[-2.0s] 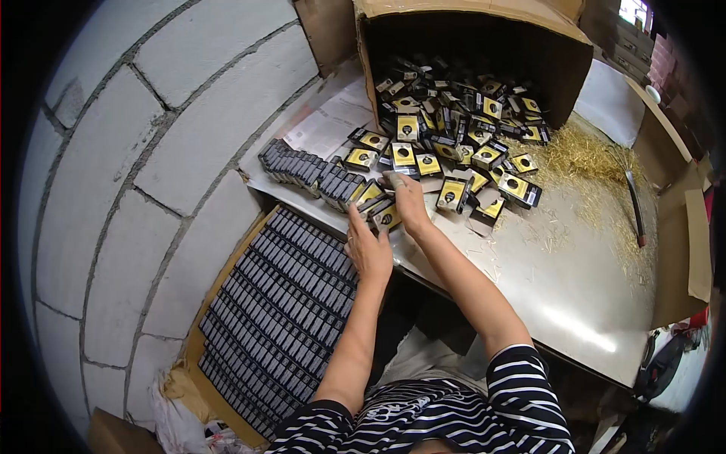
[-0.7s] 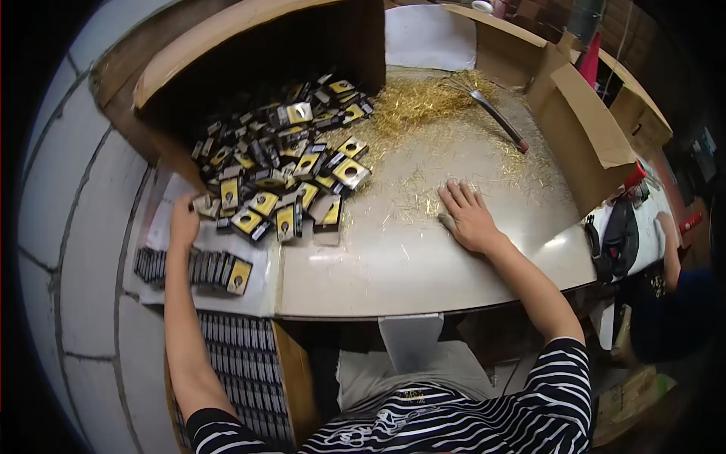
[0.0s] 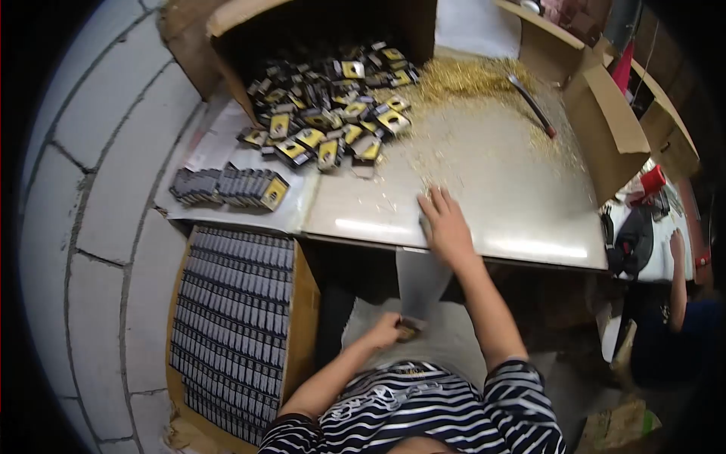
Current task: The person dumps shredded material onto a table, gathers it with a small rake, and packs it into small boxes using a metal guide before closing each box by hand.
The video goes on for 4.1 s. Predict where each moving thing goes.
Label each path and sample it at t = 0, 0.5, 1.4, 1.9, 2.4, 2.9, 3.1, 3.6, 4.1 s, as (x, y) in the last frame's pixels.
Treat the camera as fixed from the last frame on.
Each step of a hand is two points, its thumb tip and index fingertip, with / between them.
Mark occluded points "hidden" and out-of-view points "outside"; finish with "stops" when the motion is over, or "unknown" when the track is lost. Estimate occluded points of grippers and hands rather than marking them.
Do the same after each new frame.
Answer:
small black and yellow box: (408, 329) (412, 329) (388, 309) (396, 304) (390, 308) (343, 240) (288, 190) stops
small black and yellow box: (329, 154) (329, 154) (329, 154) (329, 154) (329, 154) (329, 154) (326, 149) (340, 268) (408, 328)
left hand: (404, 334)/(410, 323) (402, 339)/(412, 313) (385, 311)/(378, 291) (403, 315)/(389, 290) (400, 312)/(372, 271) (344, 225)/(333, 217) (332, 150)/(309, 145) (349, 265)/(340, 246) (408, 331)/(413, 320)
right hand: (426, 225)/(426, 199) (447, 315)/(432, 297) (411, 309)/(409, 289) (414, 277)/(386, 267) (396, 292)/(391, 288) (393, 267)/(388, 246) (384, 229)/(373, 211) (442, 189)/(440, 175) (430, 272)/(419, 250)

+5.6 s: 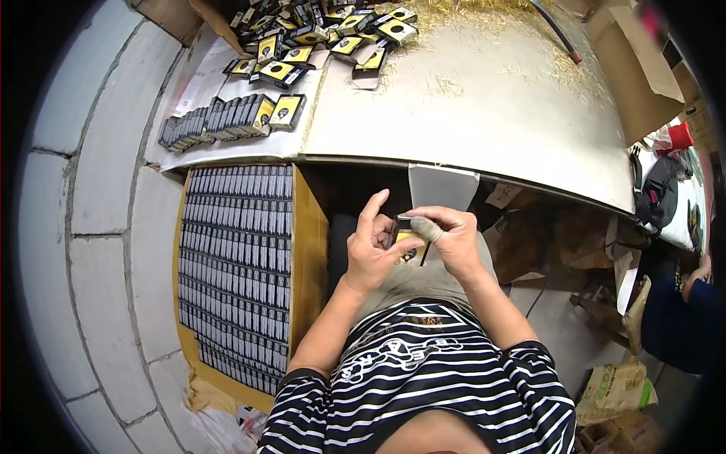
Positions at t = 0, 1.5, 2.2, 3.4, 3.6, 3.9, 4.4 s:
small black and yellow box: (411, 241) (285, 108) stops
small black and yellow box: (370, 62) (359, 62) (434, 258) (406, 237) (439, 213) (421, 210) (431, 207)
left hand: (417, 243)/(384, 192) (358, 64)/(363, 54) (431, 254)/(432, 243) (406, 237)/(400, 201) (406, 223)/(391, 182) (433, 208)/(428, 184) (446, 207)/(442, 184)
right hand: (416, 218)/(411, 214) (448, 109)/(458, 83) (449, 191)/(436, 157) (435, 224)/(428, 216) (473, 190)/(467, 182) (471, 184)/(462, 179) (468, 166)/(464, 166)

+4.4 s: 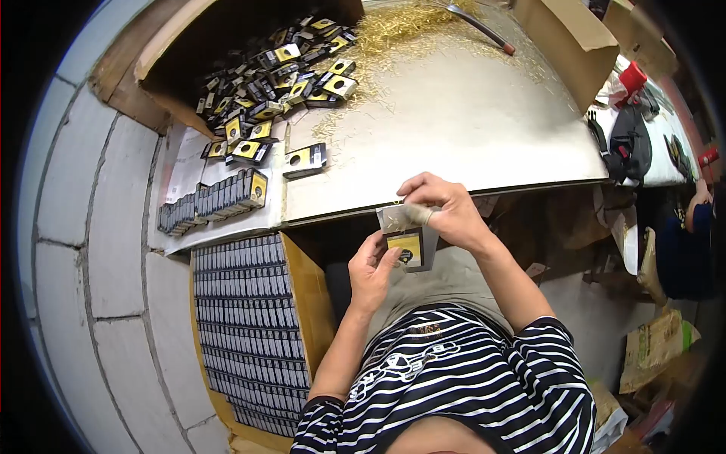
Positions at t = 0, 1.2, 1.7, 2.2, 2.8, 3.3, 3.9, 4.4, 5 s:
small black and yellow box: (404, 245) (399, 261) (398, 265) (361, 239) (276, 263) stops
small black and yellow box: (305, 160) (305, 160) (305, 160) (305, 160) (308, 198) (414, 283) (411, 304) (385, 289) (370, 300)
left hand: (400, 249)/(394, 230) (383, 262)/(370, 247) (385, 267)/(360, 242) (319, 225)/(313, 219) (300, 191)/(295, 179) (412, 276)/(413, 270) (407, 303)/(408, 292) (395, 299)/(368, 287) (374, 296)/(330, 266)
right hand: (405, 211)/(403, 211) (380, 232)/(369, 233) (385, 246)/(378, 242) (354, 214)/(346, 208) (374, 167)/(358, 152) (380, 201)/(368, 178) (416, 282)/(406, 274) (369, 279)/(353, 260) (363, 285)/(359, 280)

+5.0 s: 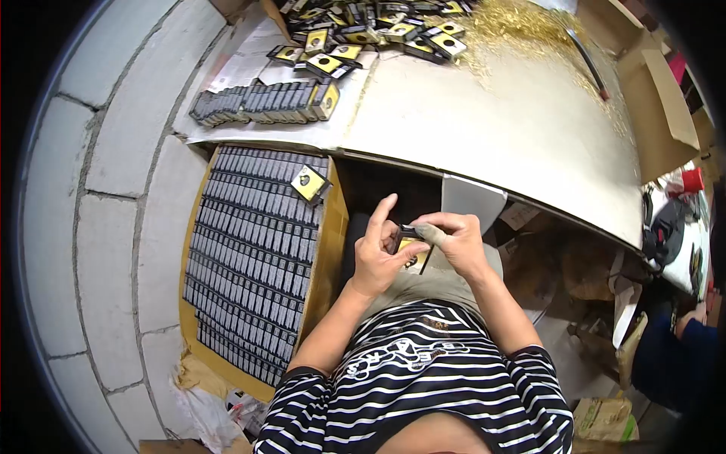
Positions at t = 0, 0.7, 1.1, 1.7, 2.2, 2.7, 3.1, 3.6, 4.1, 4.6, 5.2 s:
small black and yellow box: (310, 184) (318, 184) (368, 152) (367, 100) (359, 105) (342, 98) stops
small black and yellow box: (412, 251) (287, 112) (316, 86) (335, 94) (342, 84) (333, 96) hidden hidden hidden hidden hidden
small black and yellow box: (327, 65) (327, 65) (327, 65) (327, 65) (327, 65) (333, 61) (373, 30) (412, 253) (445, 262) (431, 249) (438, 239)
left hand: (424, 246)/(391, 196) (282, 88)/(275, 83) (325, 88)/(319, 74) (311, 44)/(312, 41) (335, 85)/(324, 83) (317, 61)/(333, 46) (389, 15)/(383, 15) (419, 247)/(422, 235) (444, 265)/(452, 245) (433, 255)/(426, 232) (445, 232)/(425, 198)
right hand: (419, 230)/(415, 223) (320, 200)/(322, 166) (375, 150)/(365, 135) (385, 89)/(377, 78) (373, 91)/(360, 82) (473, 38)/(477, 26) (490, 85)/(501, 67) (478, 116)/(483, 95) (490, 220)/(480, 197) (469, 232)/(459, 218) (454, 210)/(441, 208)

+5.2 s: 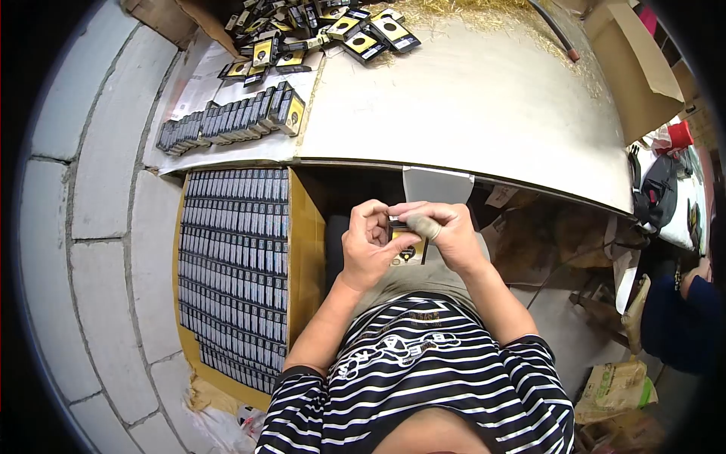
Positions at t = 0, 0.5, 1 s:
small black and yellow box: (407, 243) (412, 237) (295, 117)
left hand: (411, 236)/(383, 206) (418, 230)/(390, 185) (306, 106)/(296, 81)
right hand: (412, 215)/(400, 214) (416, 211)/(408, 206) (465, 122)/(455, 107)

